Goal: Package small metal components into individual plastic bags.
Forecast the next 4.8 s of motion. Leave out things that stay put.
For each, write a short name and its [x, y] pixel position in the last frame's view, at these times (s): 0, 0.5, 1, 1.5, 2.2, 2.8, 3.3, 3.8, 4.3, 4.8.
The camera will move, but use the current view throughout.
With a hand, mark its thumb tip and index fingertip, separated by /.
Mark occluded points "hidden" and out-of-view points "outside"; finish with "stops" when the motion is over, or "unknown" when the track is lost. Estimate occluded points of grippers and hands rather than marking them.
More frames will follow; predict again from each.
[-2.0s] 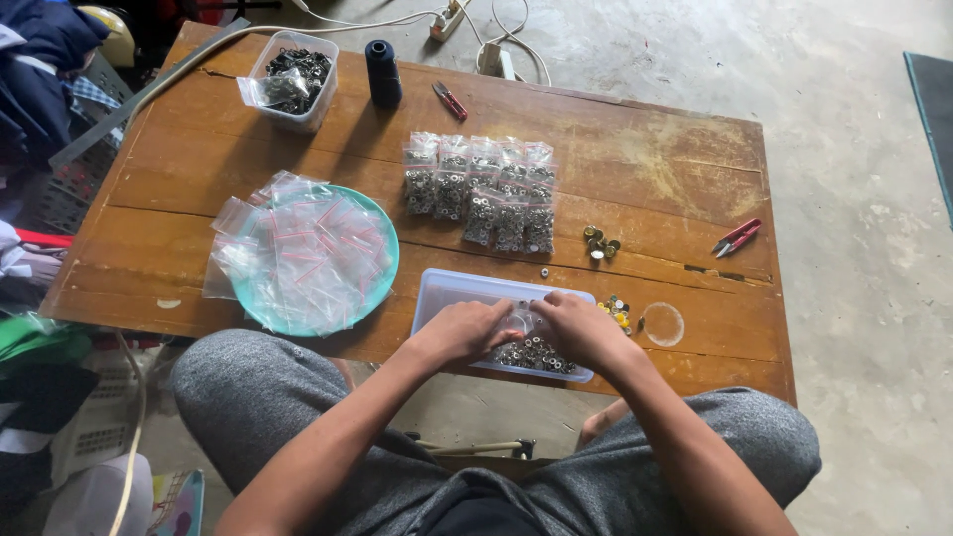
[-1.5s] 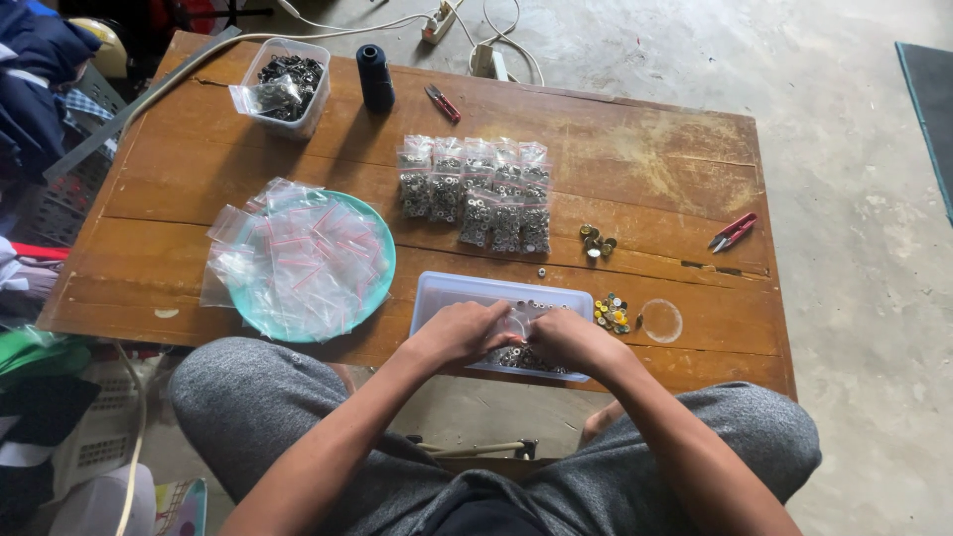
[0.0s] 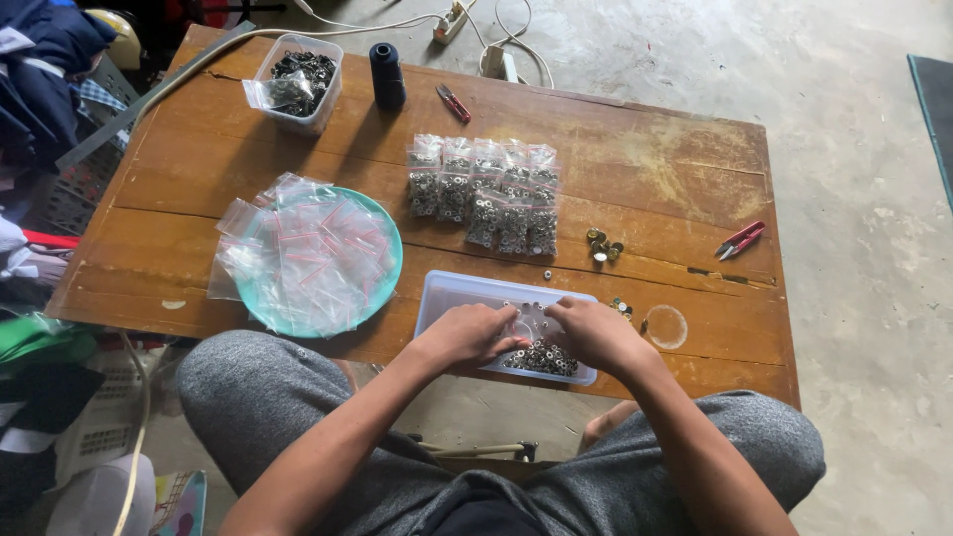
small clear zip bag of metal parts: [523, 325] [523, 325] [522, 326] [519, 328] [518, 326] [522, 317] [519, 314] [513, 304] [518, 314] [510, 312]
left hand: [521, 343]/[506, 327] [520, 341]/[508, 328] [522, 345]/[506, 329] [523, 345]/[511, 326] [526, 338]/[517, 322] [531, 347]/[525, 305] [531, 342]/[529, 319] [537, 333]/[525, 294] [539, 350]/[531, 307] [537, 336]/[529, 304]
right hand: [552, 340]/[547, 319] [547, 363]/[544, 358] [550, 335]/[538, 329] [546, 336]/[530, 327] [546, 327]/[528, 317] [547, 324]/[538, 315] [550, 318]/[537, 306] [561, 301]/[549, 284] [535, 371]/[543, 359] [553, 344]/[547, 342]

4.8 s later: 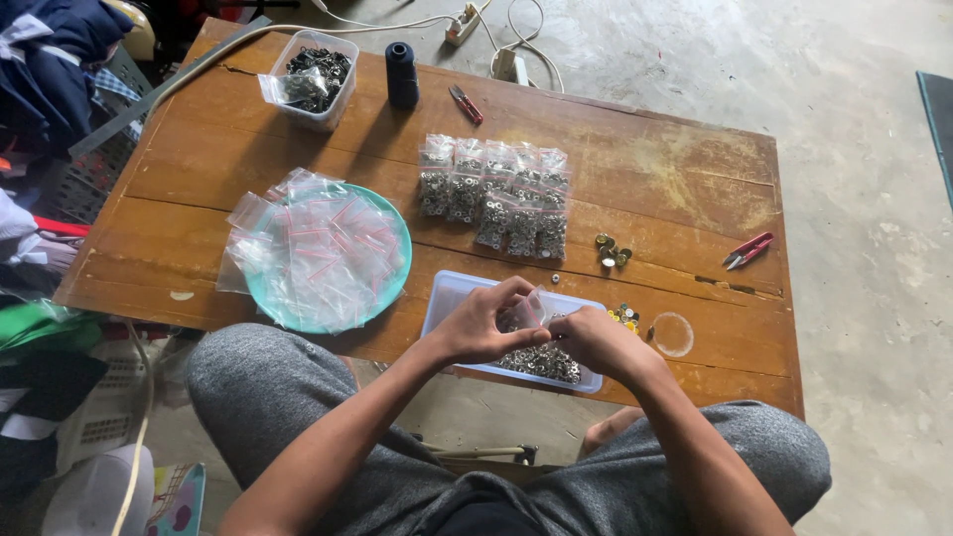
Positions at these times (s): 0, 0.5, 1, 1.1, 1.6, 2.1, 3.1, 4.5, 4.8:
small clear zip bag of metal parts: [521, 314] [528, 320] [529, 327] [529, 326] [530, 327] [534, 324] [524, 317] [500, 280] [505, 288]
left hand: [548, 338]/[540, 306] [541, 338]/[536, 309] [543, 347]/[535, 315] [542, 346]/[535, 315] [544, 345]/[537, 316] [548, 339]/[540, 317] [543, 329]/[532, 313] [526, 289]/[510, 276] [527, 296]/[511, 281]
right hand: [560, 347]/[554, 345] [562, 321]/[552, 304] [559, 327]/[545, 311] [560, 325]/[545, 310] [563, 321]/[550, 308] [567, 310]/[557, 296] [557, 344]/[549, 339] [543, 353]/[536, 350] [518, 332]/[499, 325]

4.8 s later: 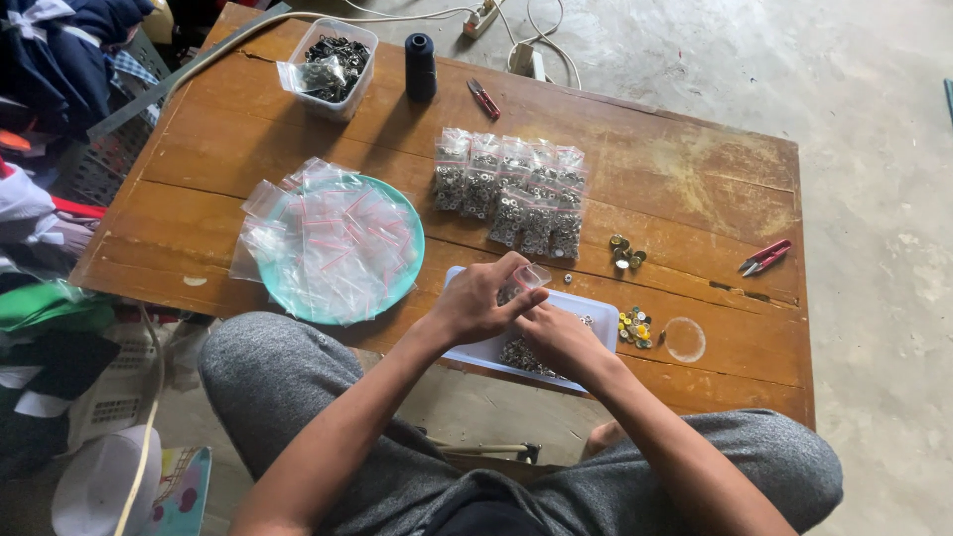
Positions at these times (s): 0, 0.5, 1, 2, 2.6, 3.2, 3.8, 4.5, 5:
small clear zip bag of metal parts: [521, 284] [503, 275] [524, 286] [536, 320] [538, 317] [538, 322] [541, 324] [539, 314] [537, 311]
left hand: [543, 293]/[527, 278] [531, 280]/[514, 268] [547, 295]/[531, 283] [545, 340]/[533, 317] [547, 339]/[538, 308] [548, 343]/[536, 312] [557, 341]/[538, 316] [554, 324]/[538, 306] [548, 328]/[538, 306]
right hand: [530, 329]/[511, 321] [506, 332]/[498, 333] [550, 356]/[543, 361] [574, 341]/[566, 328] [571, 351]/[566, 347] [574, 341]/[564, 340] [564, 326]/[553, 314] [575, 331]/[565, 314] [561, 356]/[552, 347]

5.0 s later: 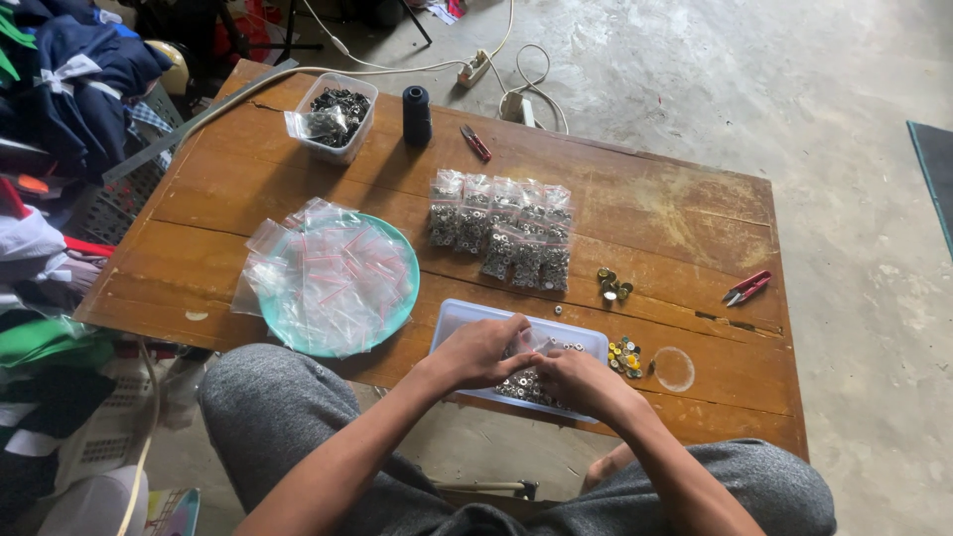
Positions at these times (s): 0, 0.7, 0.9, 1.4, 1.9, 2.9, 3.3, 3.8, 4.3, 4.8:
right hand: [550, 388]/[541, 379] [562, 360]/[552, 351] [556, 360]/[544, 344] [557, 360]/[542, 346] [562, 355]/[547, 346] [568, 335]/[553, 326] [548, 398]/[533, 376] [563, 363]/[553, 354] [555, 349]/[545, 333] [558, 342]/[554, 332]

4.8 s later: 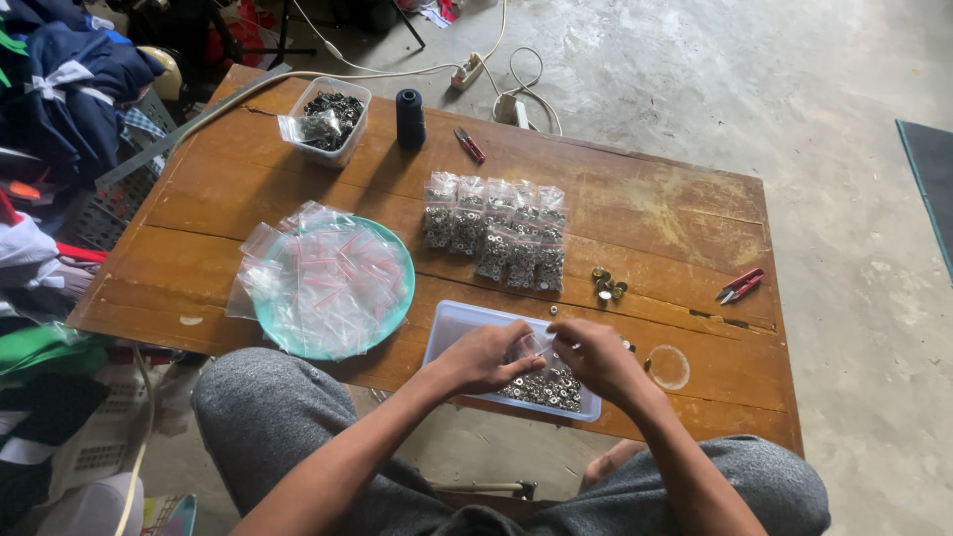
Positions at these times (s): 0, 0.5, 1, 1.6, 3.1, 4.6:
left hand: [541, 363]/[531, 345] [539, 364]/[528, 346] [529, 372]/[521, 349] [542, 371]/[531, 351] [536, 376]/[529, 353] [536, 359]/[542, 317]
right hand: [554, 344]/[550, 334] [548, 386]/[546, 384] [553, 359]/[545, 344] [555, 348]/[540, 337] [553, 354]/[540, 342] [557, 391]/[548, 382]

